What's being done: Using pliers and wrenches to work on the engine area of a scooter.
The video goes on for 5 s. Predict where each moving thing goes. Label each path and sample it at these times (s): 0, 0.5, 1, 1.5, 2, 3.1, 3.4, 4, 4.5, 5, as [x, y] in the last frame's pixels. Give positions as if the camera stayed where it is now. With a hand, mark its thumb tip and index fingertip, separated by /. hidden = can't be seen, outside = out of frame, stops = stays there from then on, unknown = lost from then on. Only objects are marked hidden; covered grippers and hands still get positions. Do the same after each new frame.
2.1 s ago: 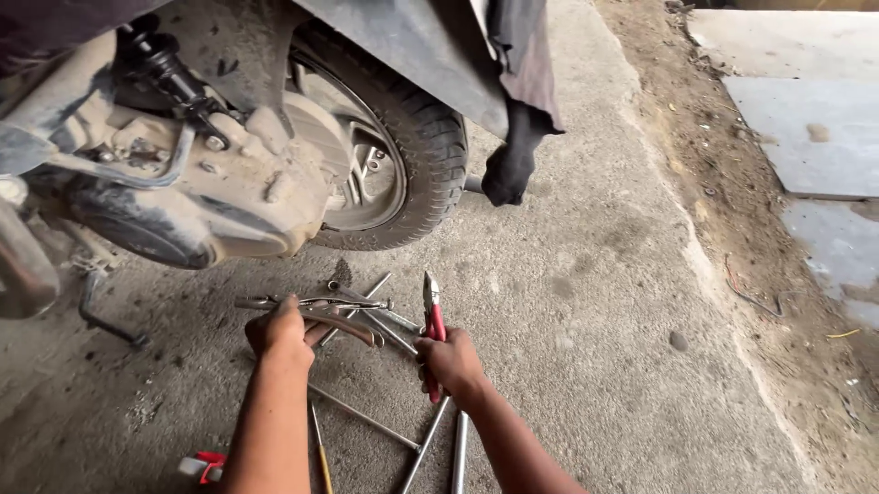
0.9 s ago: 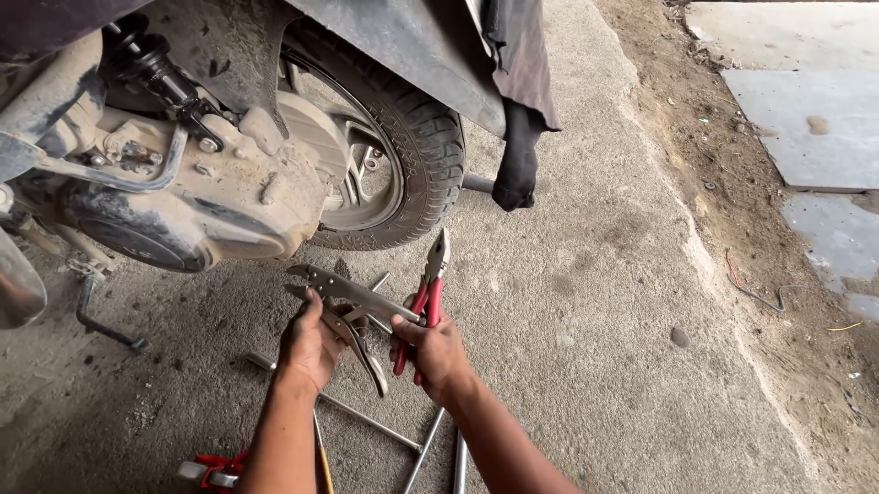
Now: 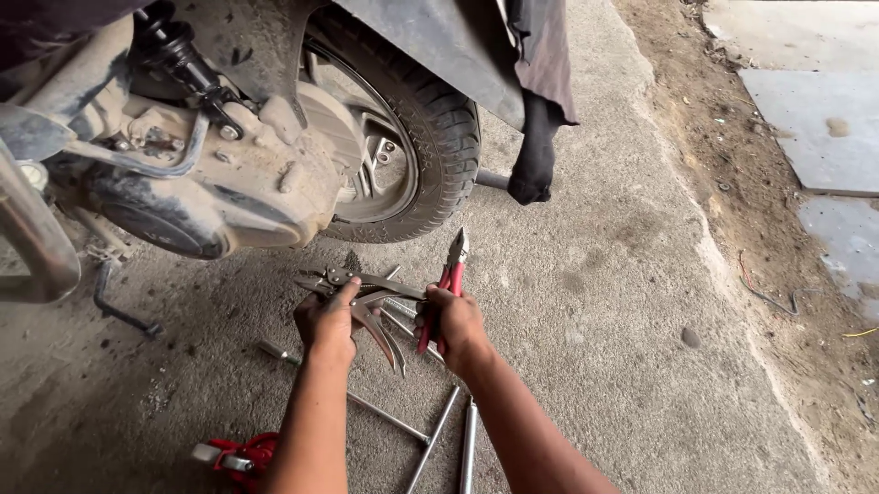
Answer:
silver locking pliers: [360, 296] [362, 298] [311, 298] [302, 297] [308, 297] [304, 310] [308, 296] [319, 312] [307, 299] [327, 296]
red-handled pliers: [448, 285] [449, 274] [418, 254] [384, 350] [398, 371] [377, 363] [382, 305] [393, 358] [404, 401] [404, 401]
left hand: [355, 278]/[350, 281] [358, 282]/[356, 294] [304, 270]/[318, 271] [278, 266]/[306, 266] [285, 266]/[311, 263] [275, 270]/[311, 272] [281, 261]/[307, 263] [293, 282]/[312, 289] [253, 272]/[302, 270] [310, 273]/[318, 263]
right hand: [433, 288]/[425, 301] [427, 297]/[425, 290] [398, 281]/[396, 269] [403, 377]/[413, 384] [421, 396]/[424, 403] [405, 384]/[402, 383] [394, 335]/[397, 347] [422, 385]/[419, 388] [379, 302]/[376, 315] [413, 312]/[407, 288]

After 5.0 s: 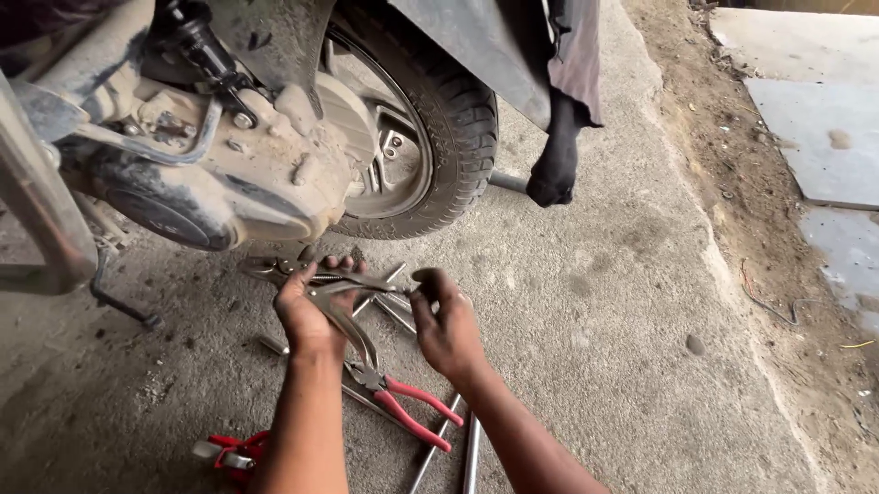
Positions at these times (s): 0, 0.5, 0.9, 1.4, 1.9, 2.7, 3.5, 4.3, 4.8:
silver locking pliers: [324, 288] [359, 287] [332, 290] [342, 289] [356, 278] [365, 281] [364, 280] [383, 313] [385, 311]
left hand: [307, 265]/[315, 255] [346, 248]/[359, 264] [304, 256]/[325, 273] [340, 261]/[344, 268] [375, 276]/[355, 250] [380, 281]/[369, 260] [388, 300]/[369, 257] [395, 287]/[394, 284] [398, 283]/[396, 290]
right hand: [412, 308]/[406, 283] [425, 311]/[417, 314] [403, 308]/[392, 313] [412, 302]/[400, 311] [430, 290]/[418, 305] [440, 287]/[432, 315] [443, 288]/[433, 311] [383, 325]/[400, 295] [393, 366]/[406, 317]

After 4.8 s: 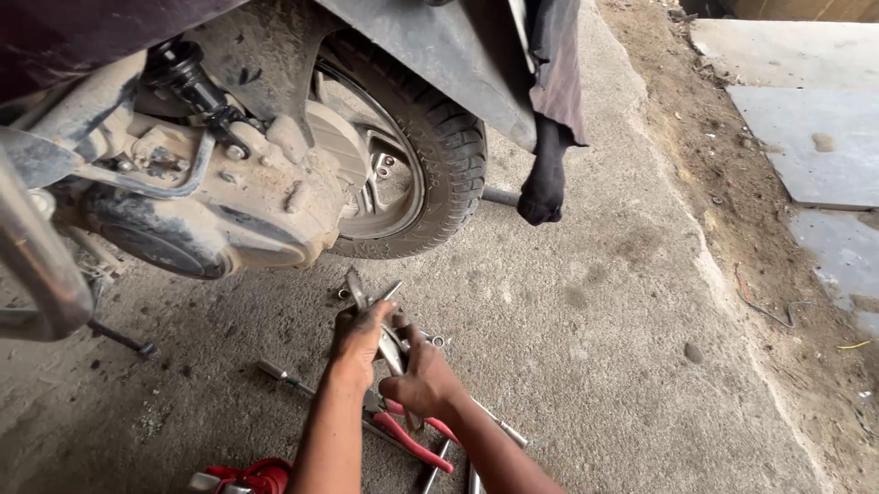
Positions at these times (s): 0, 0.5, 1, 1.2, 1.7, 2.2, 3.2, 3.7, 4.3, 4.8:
silver locking pliers: [382, 333] [377, 330] [387, 321] [398, 323] [393, 316] [394, 328] [372, 333] [368, 319] [354, 320] [388, 309]
left hand: [394, 304]/[392, 312] [380, 290]/[380, 294] [388, 295]/[390, 302] [403, 312]/[400, 315] [388, 303]/[391, 319] [412, 304]/[405, 318] [379, 336]/[385, 299] [376, 325]/[380, 299] [358, 292]/[363, 300] [401, 304]/[396, 296]
right hand: [390, 390]/[403, 338] [385, 352]/[401, 324] [422, 321]/[413, 350] [433, 320]/[422, 345] [425, 323]/[415, 338] [425, 327]/[410, 363] [381, 356]/[389, 356] [394, 326]/[400, 341] [367, 402]/[390, 354] [422, 312]/[413, 343]

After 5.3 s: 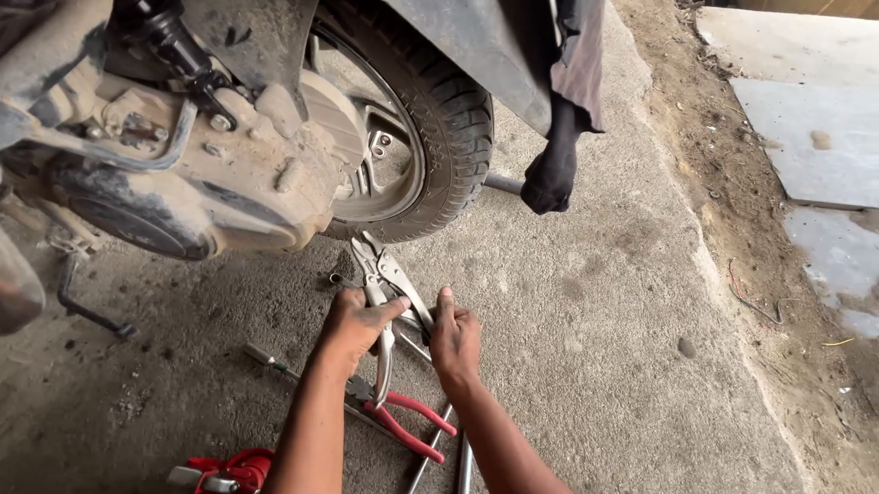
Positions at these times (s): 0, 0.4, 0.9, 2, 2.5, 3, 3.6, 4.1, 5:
silver locking pliers: [390, 292] [380, 283] [326, 304] [299, 303] [314, 311] [331, 323] [376, 298] [393, 300] [394, 319]
left hand: [407, 306]/[392, 313] [406, 279]/[383, 285] [318, 288]/[323, 286] [318, 274]/[325, 275] [287, 291]/[301, 287] [311, 280]/[326, 296] [342, 283]/[363, 289] [404, 281]/[398, 281] [401, 305]/[394, 305]
right hand: [453, 291]/[439, 334] [421, 302]/[411, 317] [437, 286]/[429, 290] [344, 287]/[378, 273] [395, 299]/[393, 300] [375, 292]/[367, 279] [381, 379]/[380, 301] [418, 377]/[440, 299] [444, 309]/[445, 269]

